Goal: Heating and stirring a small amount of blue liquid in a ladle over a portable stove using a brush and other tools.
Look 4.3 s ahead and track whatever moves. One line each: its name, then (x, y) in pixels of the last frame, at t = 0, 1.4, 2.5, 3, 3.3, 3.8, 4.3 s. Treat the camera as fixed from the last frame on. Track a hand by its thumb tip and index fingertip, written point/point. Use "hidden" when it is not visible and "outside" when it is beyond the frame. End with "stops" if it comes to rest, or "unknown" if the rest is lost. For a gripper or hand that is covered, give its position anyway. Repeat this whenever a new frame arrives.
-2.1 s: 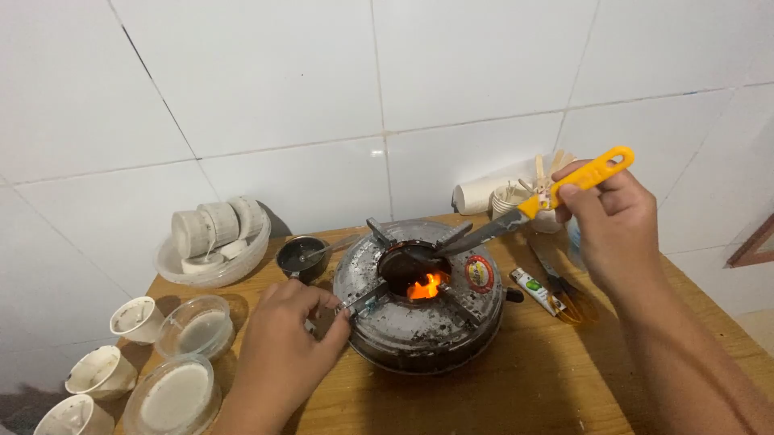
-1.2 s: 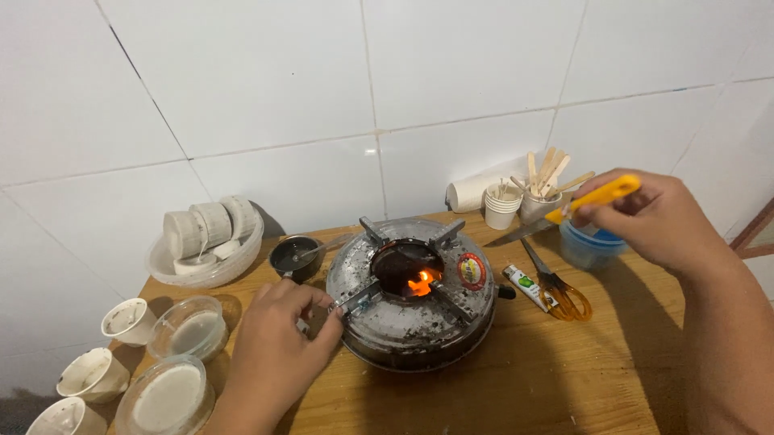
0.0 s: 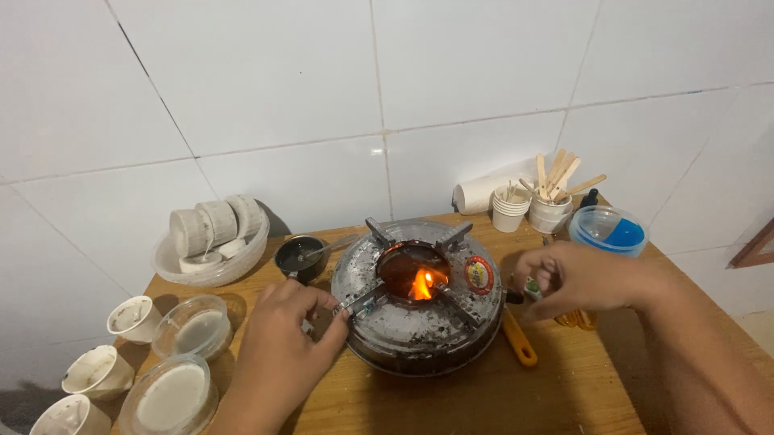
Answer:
small metal ladle with wooden handle: (301, 260) (301, 260) (301, 260) (300, 260) (301, 259) (300, 233) (383, 239)
small metal spoon: (328, 248) (328, 248) (328, 248) (328, 248) (330, 247) (337, 220) (429, 246)
left hand: (342, 315)/(335, 311) (342, 317)/(335, 310) (307, 296)/(302, 290) (298, 297)/(277, 313) (292, 293)/(276, 306) (284, 279)/(266, 299) (349, 293)/(331, 299)
right hand: (523, 318)/(528, 303) (526, 292)/(525, 291) (530, 281)/(514, 280) (532, 260)/(516, 269) (532, 257)/(516, 268) (536, 253)/(524, 267) (537, 251)/(526, 264)

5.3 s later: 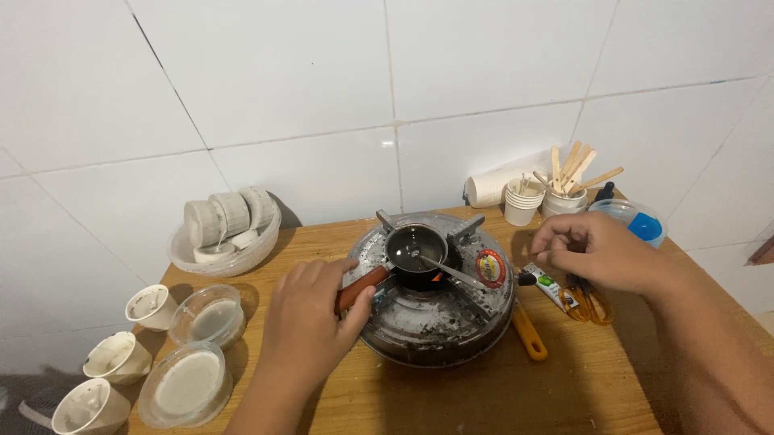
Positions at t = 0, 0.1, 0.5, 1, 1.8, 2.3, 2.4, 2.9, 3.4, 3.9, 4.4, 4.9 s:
small metal spoon: (451, 272) (451, 272) (450, 271) (450, 271) (433, 240) (444, 248) (445, 248) (442, 232) (432, 257) (450, 239) (433, 258) (452, 246)
left hand: (367, 292)/(353, 269) (367, 295)/(352, 266) (372, 270)/(353, 250) (369, 280)/(314, 288) (378, 276)/(349, 283) (369, 285)/(344, 296) (366, 289)/(346, 296) (360, 304)/(338, 302) (360, 301)/(333, 302) (368, 295)/(332, 299) (355, 304)/(332, 304) (358, 300)/(336, 302)
right hand: (541, 254)/(536, 263) (545, 250)/(536, 262) (554, 229)/(545, 237) (482, 314)/(475, 266) (451, 243)/(476, 251) (480, 242)/(500, 263) (493, 237)/(518, 243) (468, 228)/(491, 251) (464, 260)/(488, 268) (486, 226)/(503, 245) (455, 263)/(482, 272) (486, 237)/(511, 254)

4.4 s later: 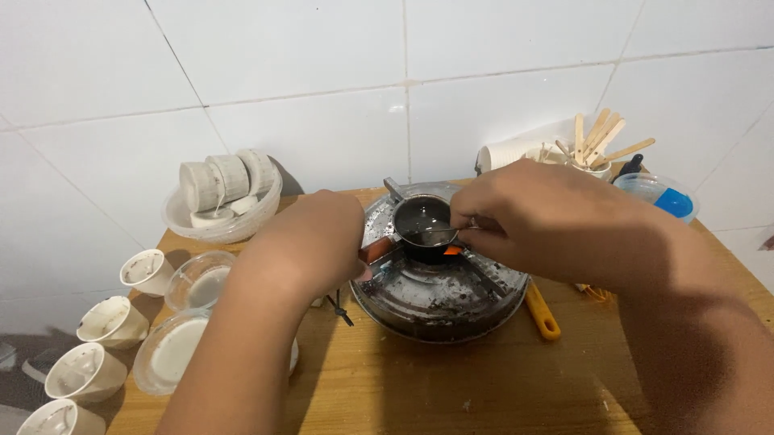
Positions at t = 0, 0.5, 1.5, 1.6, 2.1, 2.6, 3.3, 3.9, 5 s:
small metal spoon: (447, 230) (469, 217) (467, 222) (469, 214) (454, 235) (465, 218) (470, 228) (448, 225) (446, 217)
left hand: (360, 276)/(336, 276) (363, 272)/(340, 274) (369, 271)/(338, 271) (370, 271)/(336, 269) (366, 273)/(338, 267) (368, 276)/(338, 267) (373, 273)/(331, 274) (376, 267)/(339, 274) (375, 265)/(339, 272)
right hand: (472, 235)/(501, 245) (507, 208)/(534, 227) (510, 211)/(533, 237) (510, 210)/(521, 235) (474, 240)/(495, 254) (521, 217)/(526, 229) (509, 218)/(535, 231) (496, 222)/(510, 240) (492, 218)/(507, 235)

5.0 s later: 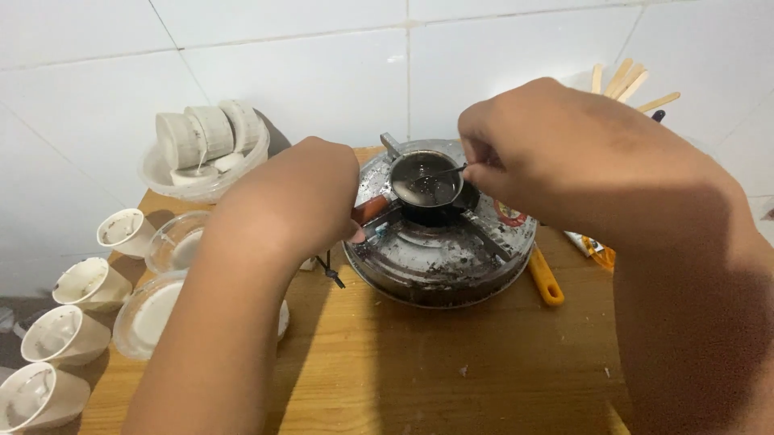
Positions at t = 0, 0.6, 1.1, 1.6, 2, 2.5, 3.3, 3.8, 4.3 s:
small metal ladle with wooden handle: (424, 185) (425, 185) (425, 183) (419, 150) (371, 155) (291, 153) (301, 179) stops
small metal spoon: (445, 172) (448, 178) (454, 174) (452, 146) (412, 154) (326, 143) (332, 155) stops
left hand: (366, 224)/(325, 231) (376, 214)/(322, 228) (381, 206)/(332, 228) (334, 203)/(310, 215) (312, 178)/(265, 221) (205, 203)/(225, 215) (257, 221)/(264, 223) (316, 202)/(295, 223) (387, 246)/(385, 228)
right hand: (496, 172)/(512, 191) (530, 160)/(532, 186) (510, 159)/(536, 180) (515, 135)/(527, 154) (463, 168)/(461, 158) (542, 171)/(552, 139) (561, 176)/(578, 171) (536, 191)/(553, 209) (536, 200)/(543, 238)

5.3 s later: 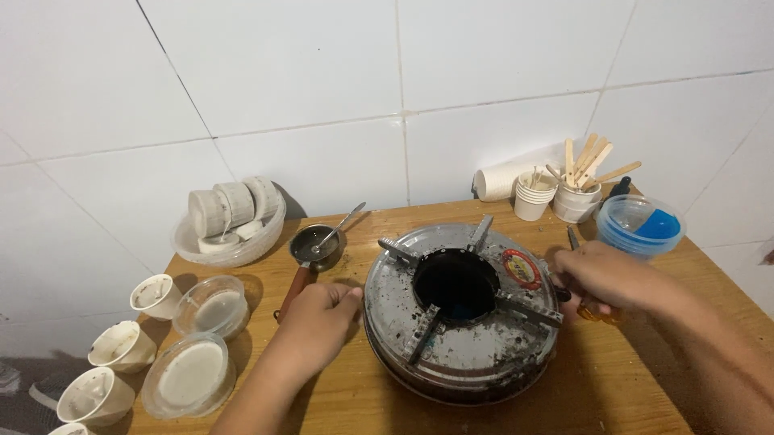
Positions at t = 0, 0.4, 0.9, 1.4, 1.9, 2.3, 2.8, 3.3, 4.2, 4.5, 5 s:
yellow-handled knife: (541, 338) (541, 338) (541, 338) (541, 338) (541, 338) (541, 338) (541, 338) (541, 338) (541, 338) (541, 338) (550, 314)
round metal portable stove: (461, 309) (461, 311) (460, 311) (453, 286) (451, 274) (453, 265) (457, 257) (449, 273) (444, 303) stops
left hand: (358, 289)/(348, 327) (360, 274)/(356, 323) (373, 289)/(352, 324) (358, 276)/(364, 286) (357, 273)/(356, 274) (357, 270)/(355, 258) (358, 267)/(358, 249) (356, 270)/(364, 270) (355, 282)/(358, 295) (355, 281)/(349, 316) (355, 280)/(350, 317)
right hand: (558, 267)/(567, 300) (536, 236)/(558, 283) (526, 253)/(571, 286) (535, 239)/(526, 272) (537, 228)/(527, 253) (544, 223)/(535, 239) (552, 218)/(544, 230) (533, 225)/(525, 246) (567, 309)/(580, 322) (548, 353)/(583, 327) (575, 334)/(597, 319)

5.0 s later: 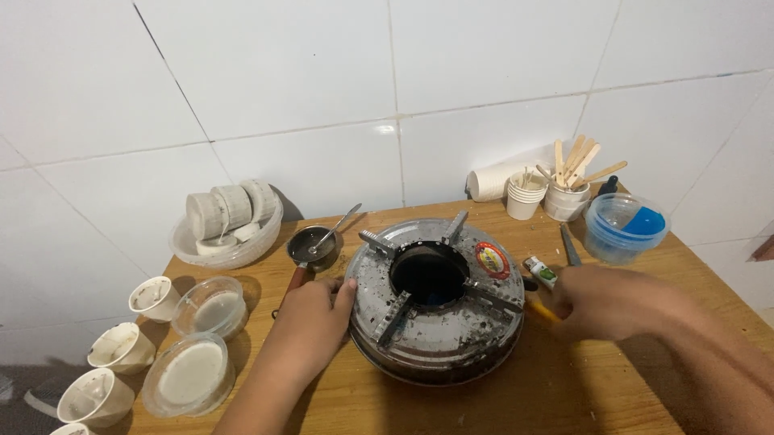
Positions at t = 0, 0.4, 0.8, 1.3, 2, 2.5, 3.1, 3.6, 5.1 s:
yellow-handled knife: (538, 307) (542, 275) (569, 221) (464, 211) (444, 220) (458, 214) (473, 219) (478, 223) (474, 228)
round metal portable stove: (434, 300) (431, 295) (430, 296) (433, 294) (433, 294) (440, 294) (445, 290) stops
left hand: (352, 279)/(348, 315) (350, 280)/(349, 308) (349, 281)/(348, 304) (351, 280)/(348, 301) (350, 279)/(352, 298) (370, 280)/(364, 316) (369, 286)/(343, 302) (371, 293)/(351, 296) (370, 294)/(349, 298)
right hand: (567, 328)/(587, 313) (599, 296)/(624, 302) (613, 199)/(629, 201) (485, 164)/(497, 151) (458, 192)/(465, 189) (488, 166)/(494, 164) (500, 173)/(507, 172) (506, 179)/(508, 171) (486, 182)/(490, 182)

